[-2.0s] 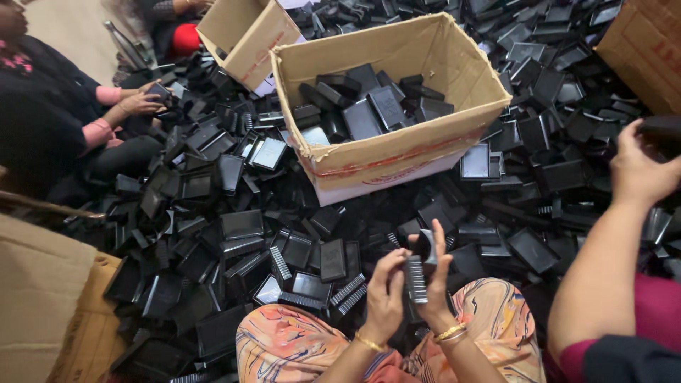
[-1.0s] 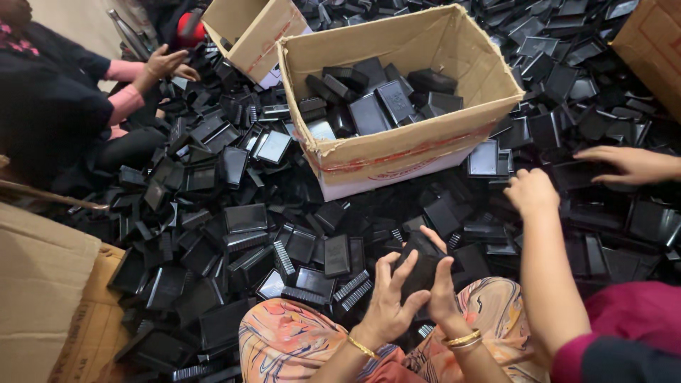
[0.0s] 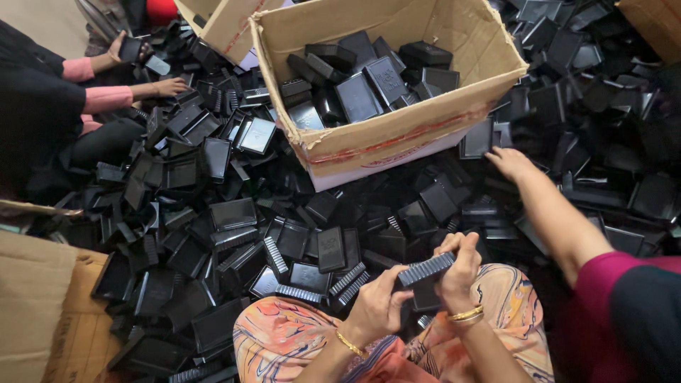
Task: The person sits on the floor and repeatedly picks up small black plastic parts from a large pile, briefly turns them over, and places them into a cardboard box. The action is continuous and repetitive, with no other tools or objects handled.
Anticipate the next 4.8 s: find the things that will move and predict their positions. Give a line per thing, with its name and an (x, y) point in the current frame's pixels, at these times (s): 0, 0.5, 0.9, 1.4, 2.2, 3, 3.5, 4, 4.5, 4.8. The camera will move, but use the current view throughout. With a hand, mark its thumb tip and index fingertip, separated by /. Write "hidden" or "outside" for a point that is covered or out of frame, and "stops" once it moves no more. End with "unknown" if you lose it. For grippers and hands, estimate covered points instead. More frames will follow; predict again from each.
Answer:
black plastic case: (426, 277) (312, 49) (306, 110) (306, 110) (306, 110) (306, 110) (306, 110) (306, 110) hidden hidden
black plastic case: hidden hidden hidden (345, 237) (318, 261) (329, 252) (391, 277) (391, 270) (313, 50) (353, 112)
left hand: (408, 290)/(404, 268) (355, 165)/(351, 147) (350, 228)/(350, 212) (353, 250)/(340, 228) (320, 278)/(313, 254) (342, 291)/(331, 261) (395, 312)/(391, 273) (378, 288)/(366, 263) (331, 150)/(332, 134) (363, 247)/(372, 237)
right hand: (477, 233)/(444, 253) (394, 255)/(406, 232) (390, 272)/(395, 260) (443, 232)/(440, 213) (488, 224)/(506, 214) (436, 244)/(441, 224) (416, 306)/(419, 242) (406, 282)/(404, 246) (381, 268)/(389, 248) (370, 301)/(374, 285)

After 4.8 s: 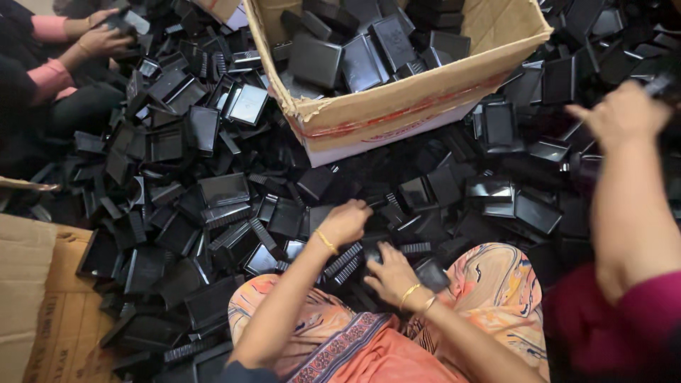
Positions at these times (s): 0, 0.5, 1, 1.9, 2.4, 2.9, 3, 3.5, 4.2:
black plastic case: (375, 257) (423, 286) (495, 273) (455, 266) (445, 292) (441, 268) (434, 260) outside outside
left hand: (360, 223)/(370, 214) (412, 232)/(410, 215) (443, 204)/(445, 200) (442, 302)/(436, 257) (438, 328)/(444, 277) (415, 276)/(413, 248) (411, 267)/(411, 240) (436, 183)/(438, 175) (429, 206)/(427, 174)
right hand: (367, 277)/(371, 262) (430, 306)/(442, 284) (481, 293)/(515, 262) (441, 297)/(467, 244) (437, 313)/(464, 257) (447, 269)/(452, 240) (442, 266)/(446, 242) (486, 211)/(496, 191) (468, 247)/(496, 204)

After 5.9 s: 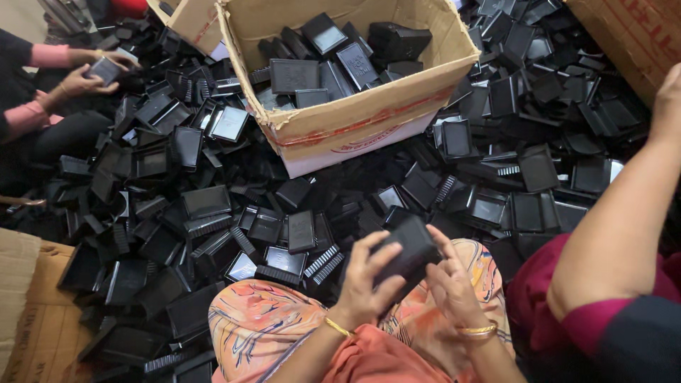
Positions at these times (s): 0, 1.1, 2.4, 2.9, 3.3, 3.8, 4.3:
black plastic case: (405, 251) (365, 153) (320, 63) stops
black plastic case: hidden hidden (456, 269) (460, 265) (419, 276) (407, 275) (417, 263)
left hand: (407, 285)/(403, 249) (326, 173)/(343, 152) (430, 266)/(449, 249) (430, 258)/(428, 227) (414, 311)/(423, 275) (395, 311)/(412, 279) (387, 272)/(392, 247)
right hand: (440, 247)/(446, 205) (410, 251)/(425, 216) (451, 283)/(467, 254) (474, 284)/(490, 255) (435, 304)/(450, 250) (424, 309)/(440, 253) (435, 271)/(433, 243)

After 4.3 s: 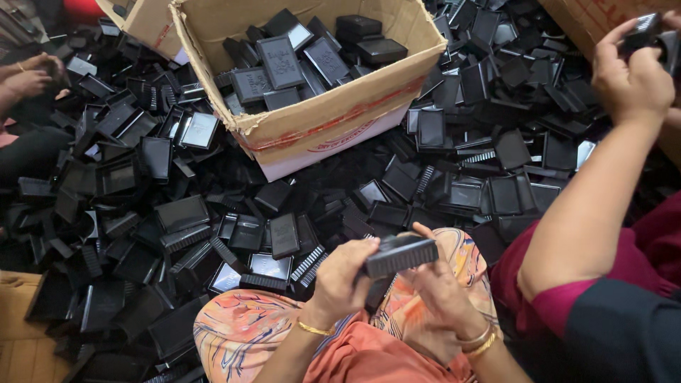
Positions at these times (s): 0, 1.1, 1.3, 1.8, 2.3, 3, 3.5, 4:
black plastic case: hidden (381, 327) (389, 302) (380, 291) (377, 273) (390, 271) (388, 272) (385, 263)
left hand: (371, 268)/(374, 244) (369, 257)/(365, 251) (395, 235)/(397, 230) (407, 236)/(416, 217) (376, 299)/(382, 243) (408, 300)/(385, 264) (402, 304)/(387, 275) (373, 281)/(373, 250)
right hand: (420, 263)/(415, 234) (405, 337)/(395, 316) (417, 313)/(410, 293) (387, 322)/(386, 290) (398, 281)/(390, 269) (416, 290)/(411, 258) (404, 296)/(411, 262) (414, 268)/(410, 233)

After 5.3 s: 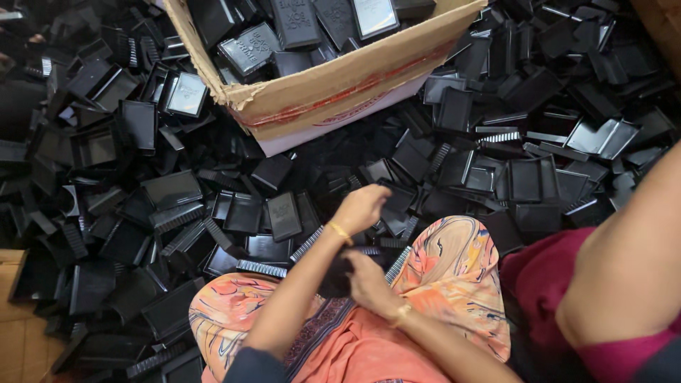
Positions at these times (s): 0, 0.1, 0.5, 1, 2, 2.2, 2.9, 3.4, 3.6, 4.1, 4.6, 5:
black plastic case: (343, 274) (358, 271) (503, 272) (485, 270) (476, 367) outside (396, 208) (224, 1) (259, 64) stops
black plastic case: hidden hidden hidden hidden hidden hidden hidden (356, 214) (354, 231) (396, 210) (411, 227) (401, 236)
left hand: (383, 201)/(387, 194) (399, 202)/(404, 197) (426, 203)/(415, 189) (338, 189)/(339, 179) (427, 299)/(419, 260) (431, 311)/(423, 264) (342, 226)/(357, 205) (344, 197)/(345, 173) (336, 192)/(337, 168) (339, 193)/(347, 178) (377, 238)/(368, 186) (392, 266)/(382, 217)
right hand: (347, 274)/(344, 252) (368, 275)/(368, 247) (505, 282)/(490, 254) (478, 244)/(441, 242) (448, 281)/(437, 240) (446, 284)/(440, 237) (403, 243)/(408, 216) (357, 230)/(371, 199) (355, 225)/(369, 212) (398, 214)/(402, 182) (439, 221)/(417, 199) (432, 251)/(416, 211)

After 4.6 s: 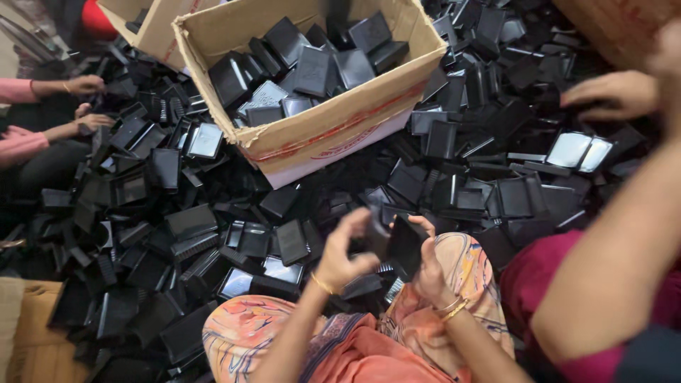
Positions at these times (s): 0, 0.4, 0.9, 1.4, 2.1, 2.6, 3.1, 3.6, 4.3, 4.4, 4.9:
black plastic case: (405, 246) (392, 251) (388, 263) (404, 262) (279, 62) stops
black plastic case: hidden hidden hidden hidden hidden (453, 261) (443, 265) (430, 263) (406, 275) (404, 276) (404, 263)
left hand: (376, 258)/(364, 211) (387, 281)/(374, 234) (393, 291)/(385, 252) (385, 283)/(380, 252) (350, 202)/(353, 199) (401, 211)/(406, 194) (424, 223)/(429, 211) (371, 229)/(368, 222) (395, 309)/(400, 289) (395, 313)/(402, 290) (386, 281)/(389, 253)
right hand: (432, 240)/(412, 221) (424, 265)/(408, 231) (420, 279)/(404, 242) (459, 241)/(424, 244) (381, 271)/(386, 263) (468, 283)/(479, 261) (461, 286)/(469, 263) (445, 270)/(451, 243) (428, 292)/(434, 233) (428, 297)/(431, 236) (418, 276)/(426, 233)

